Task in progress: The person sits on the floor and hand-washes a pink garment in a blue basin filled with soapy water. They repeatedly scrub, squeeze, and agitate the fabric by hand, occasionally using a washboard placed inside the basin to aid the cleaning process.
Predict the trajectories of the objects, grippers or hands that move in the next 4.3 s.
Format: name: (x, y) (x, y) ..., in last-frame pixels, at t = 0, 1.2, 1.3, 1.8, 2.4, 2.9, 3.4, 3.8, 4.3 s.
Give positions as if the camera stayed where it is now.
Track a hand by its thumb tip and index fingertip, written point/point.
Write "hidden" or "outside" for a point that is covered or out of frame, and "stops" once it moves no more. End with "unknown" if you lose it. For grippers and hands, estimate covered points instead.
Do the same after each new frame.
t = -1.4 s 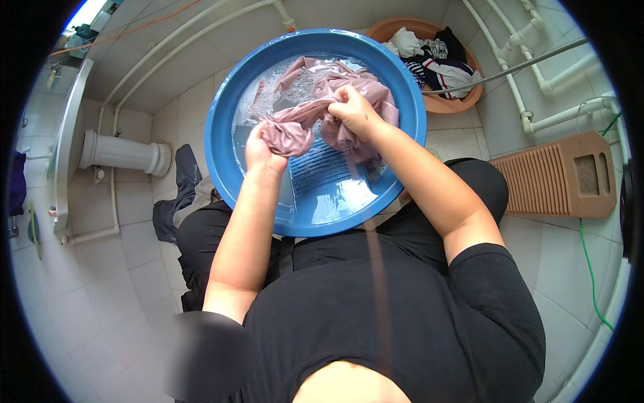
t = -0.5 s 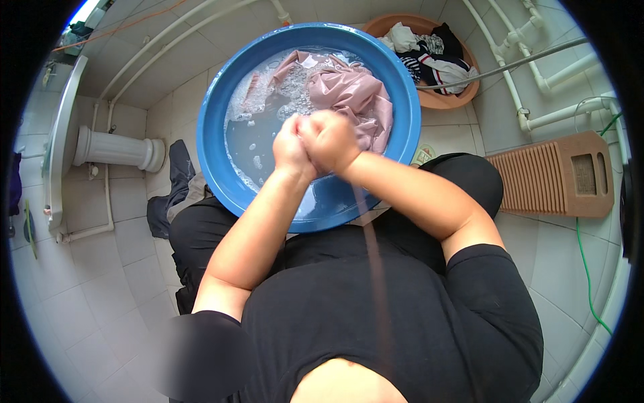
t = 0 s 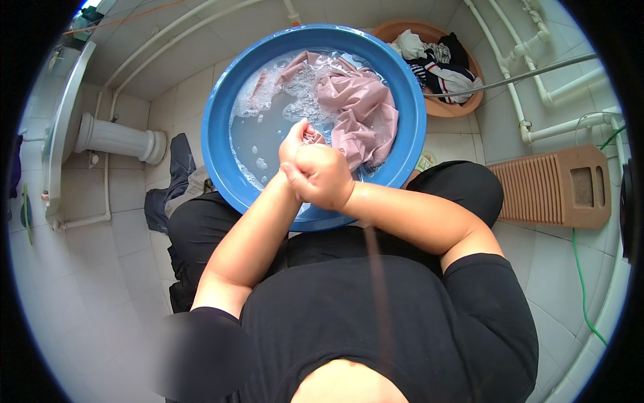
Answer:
pink garment: (350, 116) (328, 107) (327, 102) (321, 103) (332, 107) (328, 108) (328, 110) (328, 114) (334, 103)
left hand: (303, 119)/(310, 128) (277, 138)/(267, 123) (277, 136)/(268, 126) (267, 117)/(271, 114) (290, 119)/(301, 116) (289, 131)/(302, 125) (290, 128)/(305, 125) (285, 129)/(302, 131) (279, 150)/(270, 138)
right hand: (294, 159)/(305, 162) (309, 133)/(305, 117) (311, 124)/(314, 110) (323, 121)/(325, 108) (295, 127)/(303, 132) (288, 138)/(299, 146) (284, 147)/(298, 153) (276, 163)/(288, 167) (313, 142)/(311, 118)

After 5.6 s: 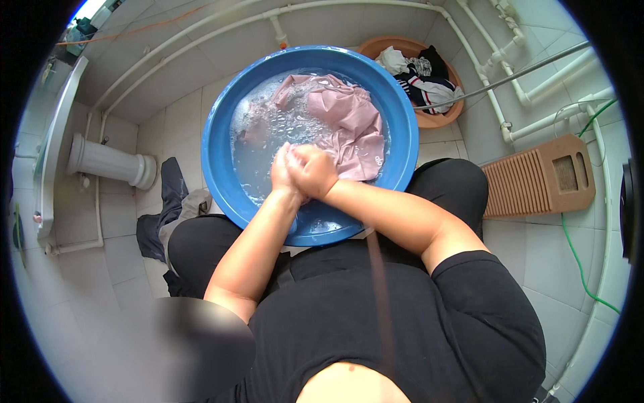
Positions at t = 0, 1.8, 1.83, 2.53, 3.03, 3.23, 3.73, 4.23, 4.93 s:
pink garment: (340, 123) (300, 127) (301, 127) (318, 136) (322, 132) (316, 144) (317, 134) (320, 139) (330, 167)
left hand: (283, 144)/(295, 144) (258, 131)/(264, 129) (258, 130)/(265, 129) (287, 142)/(293, 151) (280, 139)/(301, 145) (321, 154)/(330, 153) (284, 137)/(284, 137) (287, 143)/(298, 151) (314, 147)/(317, 154)
right hand: (289, 158)/(293, 157) (320, 130)/(316, 119) (320, 126)/(316, 112) (280, 194)/(290, 192) (288, 174)/(298, 174) (316, 130)/(325, 129) (298, 157)/(291, 144) (287, 175)/(298, 178) (338, 134)/(346, 114)

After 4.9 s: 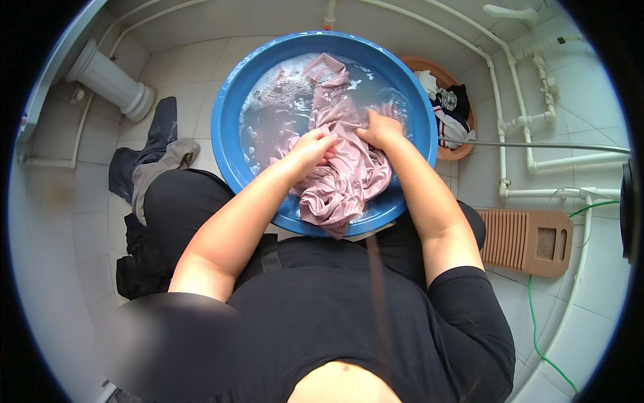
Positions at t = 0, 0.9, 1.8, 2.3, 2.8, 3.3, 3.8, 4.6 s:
pink garment: (340, 161) (332, 156) (349, 146) (339, 156) (334, 153) (353, 143) (357, 145) (341, 161)
left hand: (336, 137)/(335, 145) (300, 102)/(327, 112) (301, 121)/(312, 125) (315, 117)/(333, 119) (263, 101)/(282, 106) (316, 121)/(332, 124) (310, 126)/(327, 128) (297, 113)/(321, 116)
right hand: (358, 133)/(371, 117) (313, 150)/(308, 141) (294, 155)/(304, 157) (333, 113)/(336, 123) (343, 131)/(337, 122) (329, 130)/(332, 136) (299, 153)/(304, 154) (333, 135)/(331, 118)

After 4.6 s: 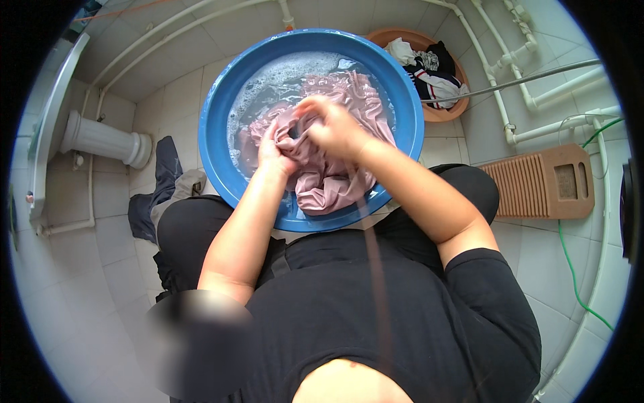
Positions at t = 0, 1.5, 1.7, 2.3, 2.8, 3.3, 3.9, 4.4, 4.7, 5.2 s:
pink garment: (327, 151) (313, 138) (314, 141) (326, 138) (331, 123) (316, 131) (327, 123) (331, 124) (328, 124) (317, 139)
left hand: (275, 118)/(297, 114) (273, 123)/(276, 124) (257, 128)/(259, 126) (270, 116)/(277, 116) (295, 117)/(306, 118) (269, 110)/(273, 105) (262, 124)/(281, 122) (285, 128)/(303, 125) (274, 142)/(293, 132) (249, 120)/(245, 114)
right hand: (308, 128)/(301, 114) (297, 116)/(293, 100) (298, 131)/(297, 119) (310, 119)/(312, 104) (287, 125)/(296, 125) (316, 87)/(326, 88) (261, 162)/(269, 152) (280, 150)/(286, 150) (273, 157)/(286, 159) (301, 135)/(303, 116)

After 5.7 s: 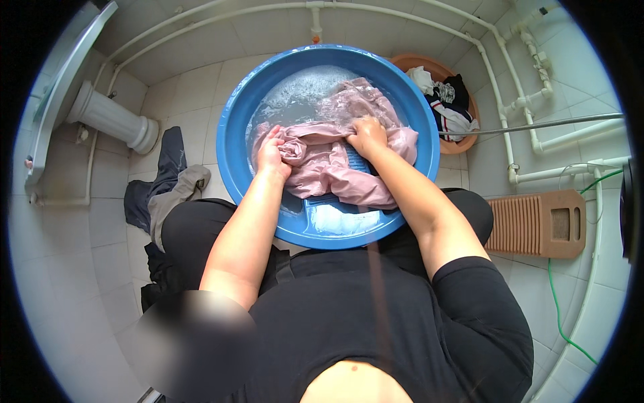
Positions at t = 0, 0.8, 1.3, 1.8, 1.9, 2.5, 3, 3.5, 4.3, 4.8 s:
pink garment: (332, 151) (348, 149) (342, 146) (336, 145) (341, 145) (347, 146) (335, 153) (332, 146) (348, 144) (335, 151)
left hand: (282, 140)/(278, 125) (293, 147)/(306, 147) (299, 128)/(312, 133) (294, 132)/(292, 128) (280, 123)/(295, 123) (301, 134)/(314, 140) (318, 151)/(318, 141) (286, 136)/(292, 131) (289, 161)/(304, 161) (289, 161)/(298, 134)
right hand: (352, 136)/(353, 128) (287, 177)/(293, 173) (310, 128)/(318, 130) (315, 135)/(320, 126) (294, 150)/(295, 137) (296, 167)/(299, 161) (327, 111)/(319, 103) (348, 135)/(352, 127) (281, 176)/(293, 180) (363, 135)/(360, 125)

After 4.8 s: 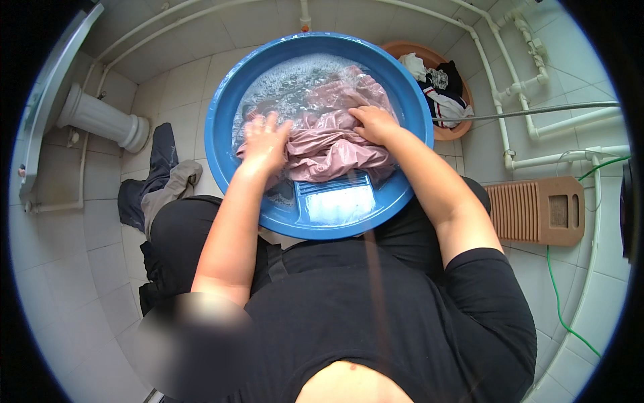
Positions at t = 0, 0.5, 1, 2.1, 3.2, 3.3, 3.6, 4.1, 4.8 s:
pink garment: (327, 139) (331, 143) (323, 148) (318, 157) (333, 145) (331, 143) (325, 149) stops
left hand: (279, 151)/(288, 123) (318, 143)/(322, 139) (291, 115)/(284, 113) (308, 115)/(320, 117) (277, 110)/(284, 108) (274, 108)/(284, 106) (321, 136)/(298, 109) (293, 128)/(288, 111) (304, 119)/(315, 118)
right hand: (355, 122)/(352, 112) (350, 107)/(341, 101) (362, 137)/(360, 118) (315, 123)/(324, 126) (365, 113)/(360, 124) (364, 110)/(358, 120) (335, 116)/(336, 95) (339, 117)/(355, 102) (293, 147)/(302, 141)

